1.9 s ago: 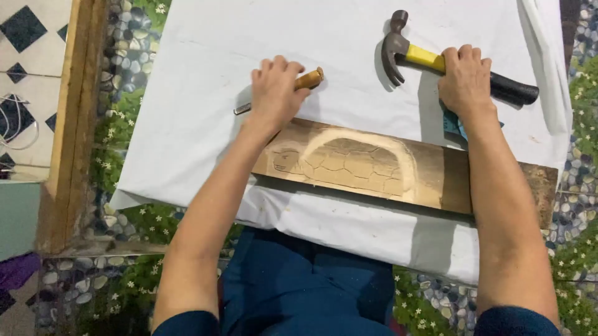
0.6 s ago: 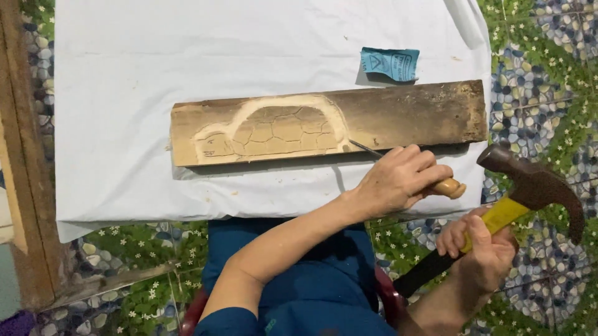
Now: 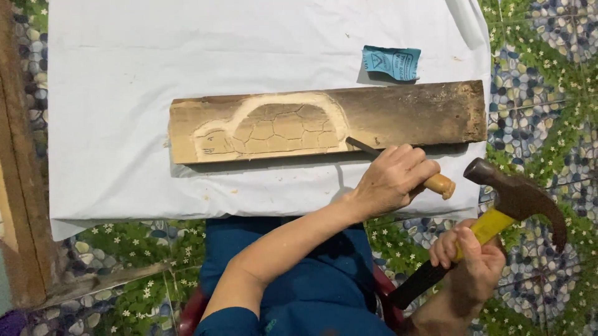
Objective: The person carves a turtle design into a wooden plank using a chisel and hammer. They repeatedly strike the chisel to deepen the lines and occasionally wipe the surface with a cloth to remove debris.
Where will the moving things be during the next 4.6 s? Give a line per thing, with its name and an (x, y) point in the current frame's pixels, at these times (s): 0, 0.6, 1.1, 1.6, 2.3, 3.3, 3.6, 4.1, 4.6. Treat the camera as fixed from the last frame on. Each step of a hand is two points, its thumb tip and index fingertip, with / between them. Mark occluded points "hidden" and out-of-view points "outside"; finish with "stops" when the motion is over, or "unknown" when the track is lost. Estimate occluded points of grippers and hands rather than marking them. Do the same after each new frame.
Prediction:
wooden-handled chisel: (401, 165) (398, 161) (401, 152) (400, 150) (401, 154) (402, 148) (399, 146) (389, 137) (394, 138)
yellow and black claw hammer: (478, 236) (466, 241) (474, 244) (473, 243) (475, 243) (467, 240) (466, 240) (444, 224) (452, 226)
left hand: (432, 176)/(433, 170) (429, 170)/(430, 166) (429, 164)/(434, 154) (432, 167)/(443, 140) (432, 168)/(434, 158) (428, 159)/(430, 152) (426, 154)/(428, 150) (415, 146)/(415, 146) (421, 146)/(421, 147)
right hand: (464, 231)/(459, 228) (453, 237)/(446, 234) (462, 239)/(456, 234) (462, 239)/(458, 233) (463, 239)/(458, 240) (450, 230)/(449, 232) (448, 238)/(446, 240) (428, 217)/(427, 215) (436, 220)/(434, 223)

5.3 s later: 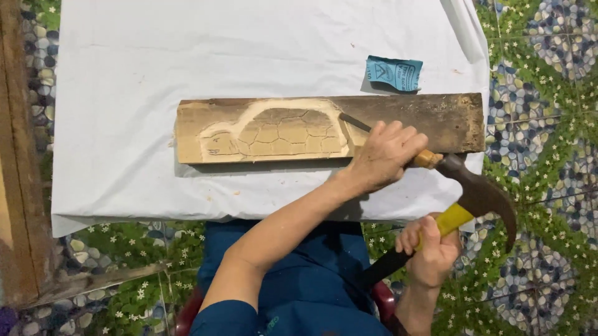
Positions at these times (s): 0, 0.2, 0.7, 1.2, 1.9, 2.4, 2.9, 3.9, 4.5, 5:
wooden-handled chisel: (390, 139) (389, 137) (389, 142) (383, 132) (381, 132) (383, 140) (387, 146) (385, 144) (373, 133) (380, 140)
yellow and black claw hammer: (440, 227) (450, 230) (446, 237) (431, 226) (429, 224) (434, 227) (444, 233) (433, 230) (421, 223) (431, 226)
left hand: (412, 142)/(417, 149) (410, 144)/(416, 145) (412, 147)/(418, 149) (396, 139)/(410, 138) (391, 143)/(409, 137) (396, 154)/(413, 144) (411, 163)/(417, 156) (407, 155)/(416, 151) (389, 148)/(401, 139) (404, 145)/(409, 150)
right hand: (426, 219)/(424, 218) (441, 217)/(436, 224) (436, 222)/(433, 229) (419, 217)/(417, 219) (417, 215)/(414, 214) (422, 220)/(419, 220) (433, 219)/(434, 221) (420, 221)/(417, 223) (410, 216)/(407, 216) (417, 218)/(414, 220)

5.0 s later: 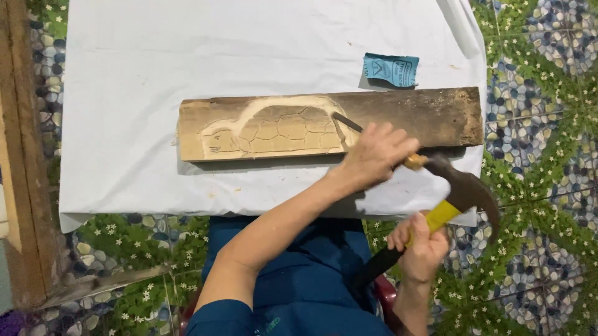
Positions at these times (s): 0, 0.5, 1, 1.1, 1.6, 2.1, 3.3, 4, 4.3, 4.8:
wooden-handled chisel: (377, 139) (390, 149) (380, 134) (386, 142) (391, 137) (396, 135) (396, 117) (392, 138) stops
yellow and black claw hammer: (429, 224) (447, 238) (426, 227) (437, 230) (468, 238) (459, 210) (450, 195) (469, 207) (468, 205) (456, 212)
left hand: (402, 144)/(406, 148) (412, 163)/(420, 158) (401, 146)/(410, 142) (407, 155)/(416, 150) (423, 141)/(413, 145) (423, 148)/(420, 138) (420, 118)/(416, 122) (409, 135)/(411, 140) (416, 146)/(415, 139) (420, 147)/(417, 139)
right hand: (415, 216)/(412, 218) (435, 227)/(436, 231) (414, 218)/(412, 223) (426, 220)/(426, 227) (455, 223)/(456, 228) (451, 201)/(444, 206) (444, 183)/(440, 196) (458, 197)/(458, 200) (465, 195)/(455, 203) (456, 200)/(442, 213)

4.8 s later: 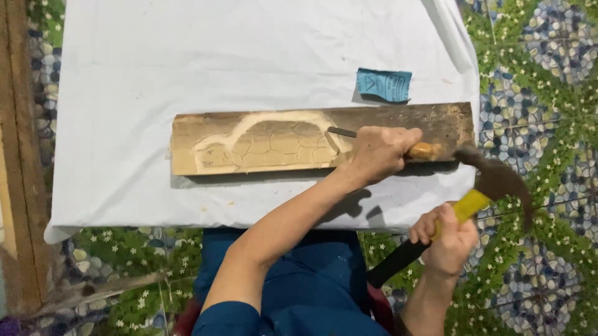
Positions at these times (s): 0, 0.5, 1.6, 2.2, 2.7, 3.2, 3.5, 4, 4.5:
wooden-handled chisel: (383, 141) (383, 145) (389, 156) (378, 144) (384, 153) (385, 155) (385, 151) (387, 150) (378, 139)
yellow and black claw hammer: (452, 217) (462, 222) (459, 233) (437, 233) (448, 240) (445, 245) (441, 245) (436, 247) (429, 238)
left hand: (415, 152)/(412, 144) (406, 145)/(405, 149) (421, 162)/(413, 166) (400, 153)/(398, 153) (410, 163)/(410, 165) (413, 171)/(409, 166) (410, 166)/(411, 162) (417, 166)/(413, 162) (405, 147)/(401, 150)
right hand: (452, 204)/(439, 218) (454, 208)/(448, 221) (447, 221)/(446, 225) (425, 225)/(424, 227) (435, 230)/(434, 233) (434, 234)/(429, 242) (433, 234)/(429, 240) (423, 235)/(418, 251) (420, 229)/(413, 240)

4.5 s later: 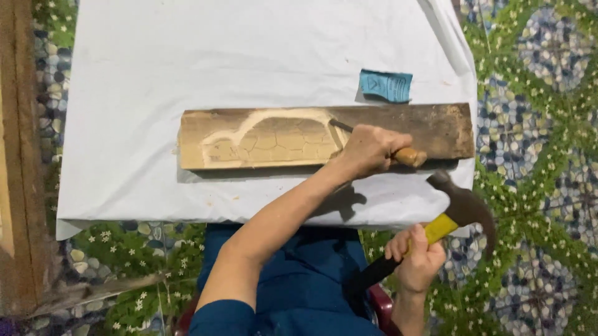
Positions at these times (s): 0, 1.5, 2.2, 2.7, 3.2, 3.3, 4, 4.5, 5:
wooden-handled chisel: (377, 141) (370, 137) (342, 116) (275, 96) (230, 99) (222, 105) (212, 108) (221, 99) (223, 99)
yellow and black claw hammer: (425, 236) (426, 227) (422, 221) (419, 223) (405, 214) (395, 212) (378, 102) (305, 48) (303, 49)
left hand: (403, 148)/(399, 151) (397, 143)/(391, 144) (376, 132)/(371, 120) (302, 108)/(301, 96) (286, 102)/(261, 76) (271, 104)/(252, 91) (248, 100)/(237, 78) (255, 102)/(255, 81) (254, 100)/(254, 82)
right hand: (417, 228)/(410, 238) (419, 217)/(413, 226) (417, 211)/(412, 221) (403, 210)/(398, 228) (389, 201)/(386, 212) (381, 201)/(382, 208) (352, 97)/(363, 86) (287, 61)/(287, 45) (308, 65)/(309, 41)

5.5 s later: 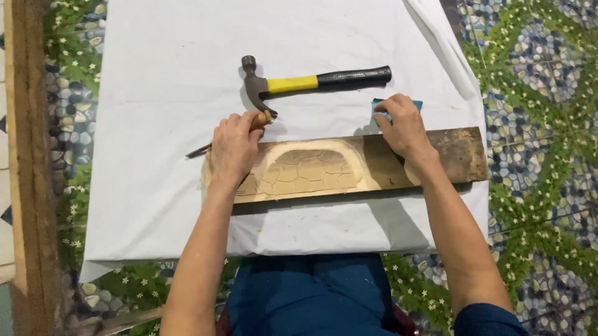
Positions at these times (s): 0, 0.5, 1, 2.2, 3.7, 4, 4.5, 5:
wooden-handled chisel: (230, 137) (228, 137) (222, 127) (388, 156) (384, 158) (380, 154) (382, 155) (384, 157)
yellow and black claw hammer: (310, 82) (307, 80) (396, 87) (483, 241) (468, 235) (464, 233) (463, 235) (460, 234)
left hand: (261, 133)/(257, 116) (256, 130)/(254, 114) (248, 124)/(252, 104) (413, 172)/(425, 151) (408, 164)/(413, 159) (400, 160)/(408, 153) (405, 162)/(411, 156) (412, 157)/(410, 159)
right hand: (375, 118)/(377, 111) (305, 81)/(301, 76) (387, 102)/(389, 93) (464, 240)/(457, 245) (454, 229)/(445, 234) (449, 229)/(440, 235) (447, 227)/(439, 233) (442, 230)/(437, 240)

